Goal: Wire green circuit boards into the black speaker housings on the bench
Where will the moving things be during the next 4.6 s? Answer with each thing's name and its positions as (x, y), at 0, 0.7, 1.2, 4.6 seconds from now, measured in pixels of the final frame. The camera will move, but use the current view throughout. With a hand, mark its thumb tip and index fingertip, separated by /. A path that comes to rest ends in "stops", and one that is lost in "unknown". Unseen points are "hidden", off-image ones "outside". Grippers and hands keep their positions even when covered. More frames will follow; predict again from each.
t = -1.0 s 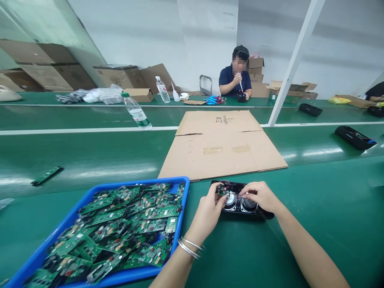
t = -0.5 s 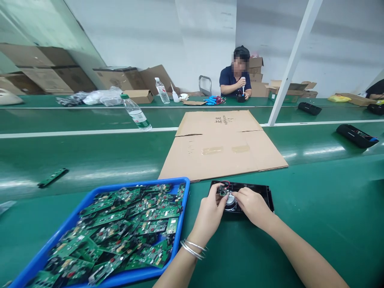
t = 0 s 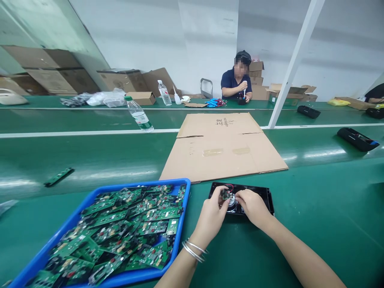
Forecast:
green circuit board: (225, 194) (227, 195) (228, 195) (342, 181)
right hand: (238, 197)/(235, 201) (237, 199)/(235, 202) (236, 200)/(231, 192) unknown

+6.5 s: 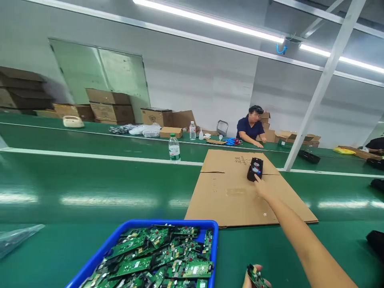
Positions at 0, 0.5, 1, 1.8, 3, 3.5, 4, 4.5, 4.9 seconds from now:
black speaker housing: (256, 169) (254, 173) (248, 199) (269, 250) (273, 250) stops
green circuit board: hidden hidden hidden outside (237, 234) (240, 232) (239, 248) (261, 231) (263, 267)
right hand: (255, 191)/(255, 187) (245, 188)/(247, 185) (259, 206)/(255, 202) (261, 241)/(261, 249) (245, 235)/(240, 241) (248, 238)/(240, 240) (262, 231)/(255, 231) (267, 234)/(265, 233) (268, 240)/(268, 240)

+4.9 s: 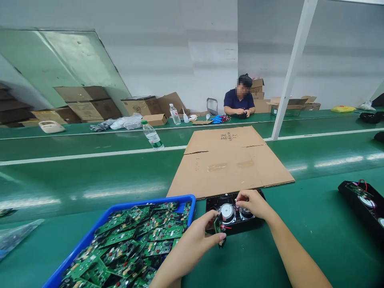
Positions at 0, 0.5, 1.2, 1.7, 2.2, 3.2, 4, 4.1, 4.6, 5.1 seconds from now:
green circuit board: (218, 227) (218, 201) (221, 202) (222, 203) (221, 203) (216, 203) (223, 204) (223, 205) (224, 207) (218, 203)
left hand: (225, 232)/(225, 218) (223, 203)/(222, 196) (222, 206)/(222, 194) (222, 206)/(225, 198) (221, 205)/(225, 202) (220, 204)/(218, 198) (222, 206)/(227, 201) (222, 207)/(228, 202) (223, 206)/(228, 202) (219, 205)/(222, 197)
right hand: (237, 204)/(237, 205) (234, 202)/(231, 206) (230, 209)/(230, 213) (230, 209)/(229, 214) (228, 210)/(227, 211) (229, 206)/(225, 209) (230, 208)/(227, 200) (230, 209)/(226, 198) (230, 210)/(225, 206) (230, 215)/(234, 204)

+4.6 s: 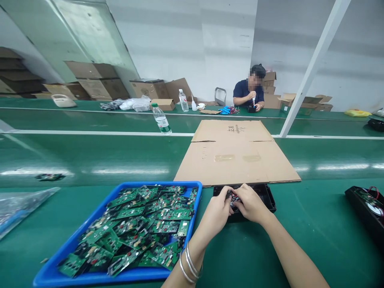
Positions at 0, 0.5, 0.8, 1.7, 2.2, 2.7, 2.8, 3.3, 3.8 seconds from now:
black speaker housing: (244, 203) (244, 202) (244, 204) (244, 209) (242, 203) (241, 213) (240, 215) (252, 219) (302, 212)
green circuit board: (231, 198) (225, 192) (222, 192) (226, 203) (227, 190) (234, 250) (234, 250) (234, 250) (289, 225)
left hand: (230, 196)/(235, 193) (226, 195)/(229, 188) (226, 195)/(228, 189) (230, 207)/(229, 203) (227, 196)/(226, 189) (214, 188)/(211, 178) (213, 188)/(210, 178) (217, 189)/(213, 180) (226, 193)/(220, 187)
right hand: (236, 201)/(231, 197) (235, 205)/(240, 196) (237, 215)/(241, 215) (240, 223)/(238, 221) (249, 214)/(245, 190) (263, 219)/(256, 196) (263, 222)/(256, 201) (270, 232)/(267, 214) (312, 231)/(329, 216)

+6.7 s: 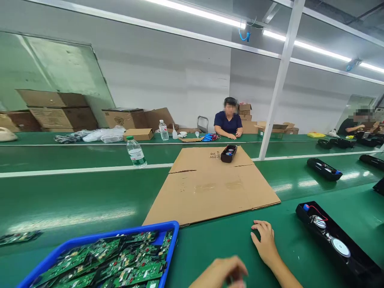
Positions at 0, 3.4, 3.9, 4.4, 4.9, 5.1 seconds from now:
green circuit board: hidden (38, 235) (65, 221) (124, 232) (157, 243) (165, 238)
left hand: (235, 252)/(235, 255) (26, 244)/(44, 231) (68, 223)/(65, 224) (123, 229)/(137, 219) (159, 238)/(165, 234) (174, 231)/(170, 231)

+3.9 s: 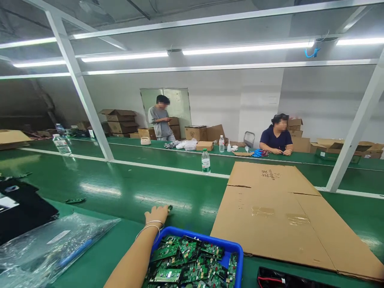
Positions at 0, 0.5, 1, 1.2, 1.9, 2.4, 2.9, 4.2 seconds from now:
green circuit board: (168, 208) (217, 246) (250, 278) (251, 272) outside outside outside outside
left hand: (169, 211)/(168, 210) (221, 245)/(222, 233) (257, 275)/(251, 267) (265, 271)/(250, 261) outside/(278, 287) (275, 280)/outside (271, 271)/outside outside

